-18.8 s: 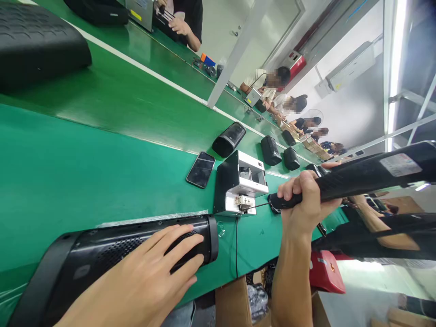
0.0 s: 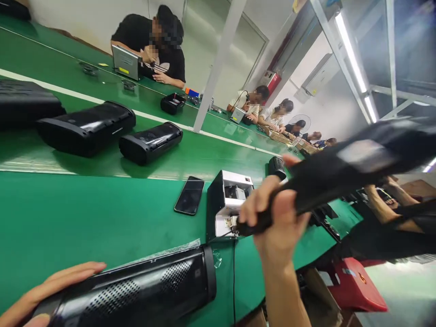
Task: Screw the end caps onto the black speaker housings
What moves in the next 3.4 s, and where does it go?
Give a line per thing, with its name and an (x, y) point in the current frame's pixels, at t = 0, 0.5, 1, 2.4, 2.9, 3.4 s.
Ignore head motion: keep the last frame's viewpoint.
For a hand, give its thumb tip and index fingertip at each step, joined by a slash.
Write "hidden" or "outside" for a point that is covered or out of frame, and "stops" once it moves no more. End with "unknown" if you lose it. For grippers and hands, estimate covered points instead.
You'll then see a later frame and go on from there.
black electric screwdriver: (334, 174) (321, 182) (292, 203) (241, 199) (353, 189) (318, 204)
right hand: (267, 179)/(274, 179) (267, 184)/(284, 177) (269, 177)/(283, 198) (181, 213)/(198, 202) (356, 184)/(330, 182) (325, 198)/(306, 185)

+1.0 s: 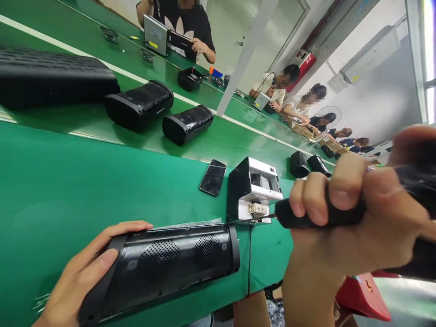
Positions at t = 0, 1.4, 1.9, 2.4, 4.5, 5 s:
black electric screwdriver: (381, 198) (287, 187) (434, 194) (383, 205) (231, 152) (435, 189)
right hand: (351, 165)/(358, 191) (227, 192)/(237, 185) outside/(392, 184) (405, 199)/(363, 182) unknown

